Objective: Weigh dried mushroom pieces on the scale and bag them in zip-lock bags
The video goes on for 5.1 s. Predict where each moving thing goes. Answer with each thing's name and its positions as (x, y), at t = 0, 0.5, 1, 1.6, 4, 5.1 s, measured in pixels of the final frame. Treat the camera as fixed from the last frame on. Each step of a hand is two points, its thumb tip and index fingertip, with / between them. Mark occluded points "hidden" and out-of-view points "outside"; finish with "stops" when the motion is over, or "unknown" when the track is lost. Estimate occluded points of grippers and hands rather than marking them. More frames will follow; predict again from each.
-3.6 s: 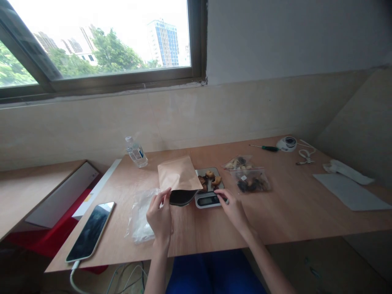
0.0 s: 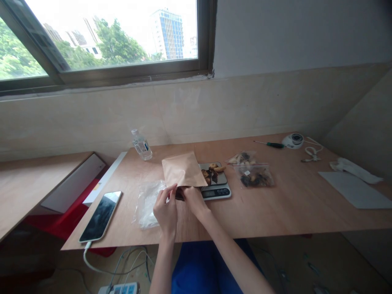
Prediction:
brown kraft paper pouch: (183, 172) (179, 166) (175, 165) (175, 164) (182, 170) (177, 167)
left hand: (174, 190)/(176, 186) (165, 176)/(166, 174) (161, 183)/(157, 181) (163, 202)/(163, 204) (174, 186)/(175, 181) (165, 182)/(166, 179)
right hand: (180, 190)/(176, 190) (223, 177)/(222, 174) (226, 175)/(227, 171) (231, 199)/(226, 198) unknown

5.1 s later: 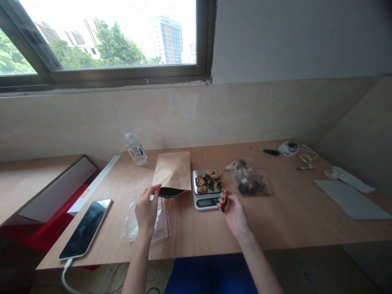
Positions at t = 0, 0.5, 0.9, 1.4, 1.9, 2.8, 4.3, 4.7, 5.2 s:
clear zip-lock bag: (145, 219) (145, 219) (145, 219) (145, 219) (145, 219) (145, 219) (148, 216) (195, 195) (201, 193)
tan dried mushroom piece: hidden hidden hidden (222, 211) (224, 215) (211, 178) (217, 183) stops
dark dried mushroom piece: (224, 202) (225, 185) (240, 189) (230, 188) (221, 187) (235, 192) stops
left hand: (159, 189)/(160, 186) (160, 205)/(159, 200) (167, 219)/(164, 214) (166, 221)/(165, 216) (221, 221)/(222, 209) (214, 182)/(215, 183) (160, 226)/(155, 232) (196, 218)/(195, 217) (187, 202)/(185, 192)
right hand: (227, 193)/(225, 192) (221, 184)/(223, 186) (232, 187)/(236, 185) (219, 182)/(216, 179) (220, 190)/(219, 189) (250, 219)/(255, 224) (229, 186)/(227, 182) (201, 208)/(201, 214) (216, 194)/(215, 205)

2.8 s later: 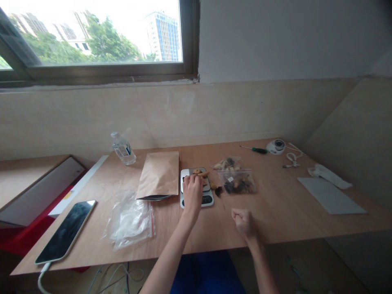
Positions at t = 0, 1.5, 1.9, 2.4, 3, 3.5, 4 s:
clear zip-lock bag: (130, 219) (131, 218) (179, 195) (184, 193) (171, 187) (176, 189) (175, 197)
tan dried mushroom piece: (197, 178) (201, 182) (201, 182) (201, 182) (204, 185) (179, 188) hidden
left hand: (202, 182)/(203, 182) (141, 227)/(137, 233) (179, 218)/(178, 217) (169, 203)/(169, 193) (164, 187)/(167, 185) (167, 190)/(171, 185) (166, 191)/(170, 189)
right hand: (235, 217)/(239, 222) (217, 186)/(215, 181) (184, 208)/(184, 214) (199, 194)/(199, 204) (205, 187)/(202, 184) (184, 180)/(184, 180) (187, 190)/(185, 180)

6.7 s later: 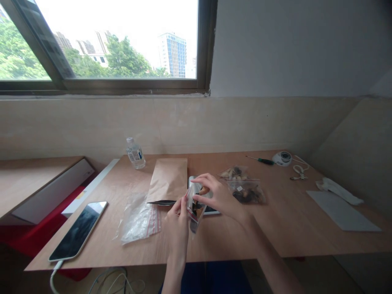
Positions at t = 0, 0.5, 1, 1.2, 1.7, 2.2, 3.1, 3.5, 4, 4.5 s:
clear zip-lock bag: (195, 208) (195, 206) (201, 209) (203, 208) (202, 215) (203, 212) (204, 217) stops
bunch of dried mushroom pieces: (196, 207) (195, 207) (201, 215) (202, 211) (202, 217) (203, 214) (204, 221) stops
left hand: (186, 199)/(189, 198) (185, 198)/(188, 196) (181, 198)/(194, 198) (190, 204)/(193, 195) (187, 201)/(191, 201) (185, 202)/(187, 200) (186, 206)/(187, 206) (186, 206)/(188, 206) (191, 208)/(191, 207) (195, 209)/(194, 209)
right hand: (193, 199)/(188, 184) (211, 185)/(204, 179) (216, 189)/(213, 192) (218, 194)/(215, 195) (221, 202)/(216, 202) (224, 204)/(218, 201) (225, 205)/(221, 204) (225, 204)/(221, 204) (222, 205)/(220, 205) (214, 206)/(211, 196)

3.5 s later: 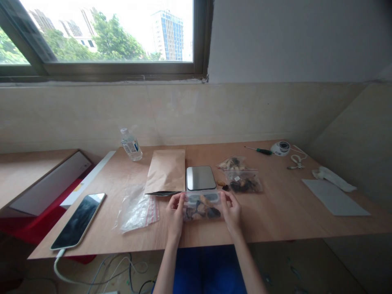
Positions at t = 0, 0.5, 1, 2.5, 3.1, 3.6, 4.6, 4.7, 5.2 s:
clear zip-lock bag: (202, 206) (203, 207) (201, 207) (201, 209) (203, 210) (257, 195) (254, 189) stops
bunch of dried mushroom pieces: (202, 210) (203, 210) (201, 209) (202, 211) (204, 213) (258, 199) (255, 191) stops
left hand: (184, 196)/(185, 196) (188, 198)/(189, 197) (192, 199)/(192, 199) (192, 203)/(192, 201) (184, 200)/(190, 203) (164, 204)/(171, 208) (154, 190)/(160, 180) (155, 189)/(161, 182) (156, 169)/(159, 164)
right hand: (222, 194)/(219, 193) (219, 195)/(217, 195) (211, 196)/(208, 186) (208, 197)/(206, 205) (217, 201)/(214, 203) (266, 183)/(262, 184) (222, 189)/(216, 183) (225, 189)/(217, 184) (217, 177)/(209, 173)

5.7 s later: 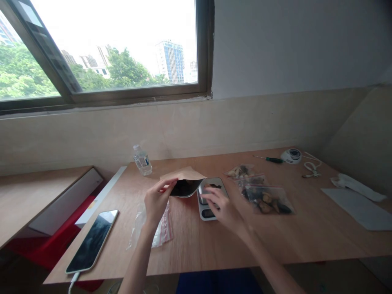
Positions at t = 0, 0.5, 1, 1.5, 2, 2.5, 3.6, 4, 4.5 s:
left hand: (175, 182)/(176, 179) (184, 196)/(188, 191) (182, 193)/(185, 188) (180, 187)/(182, 183) (176, 188)/(178, 185) (176, 188)/(177, 185) (177, 201)/(180, 195) (176, 202)/(180, 196) (176, 198)/(178, 192)
right hand: (209, 199)/(199, 195) (180, 191)/(173, 190) unknown

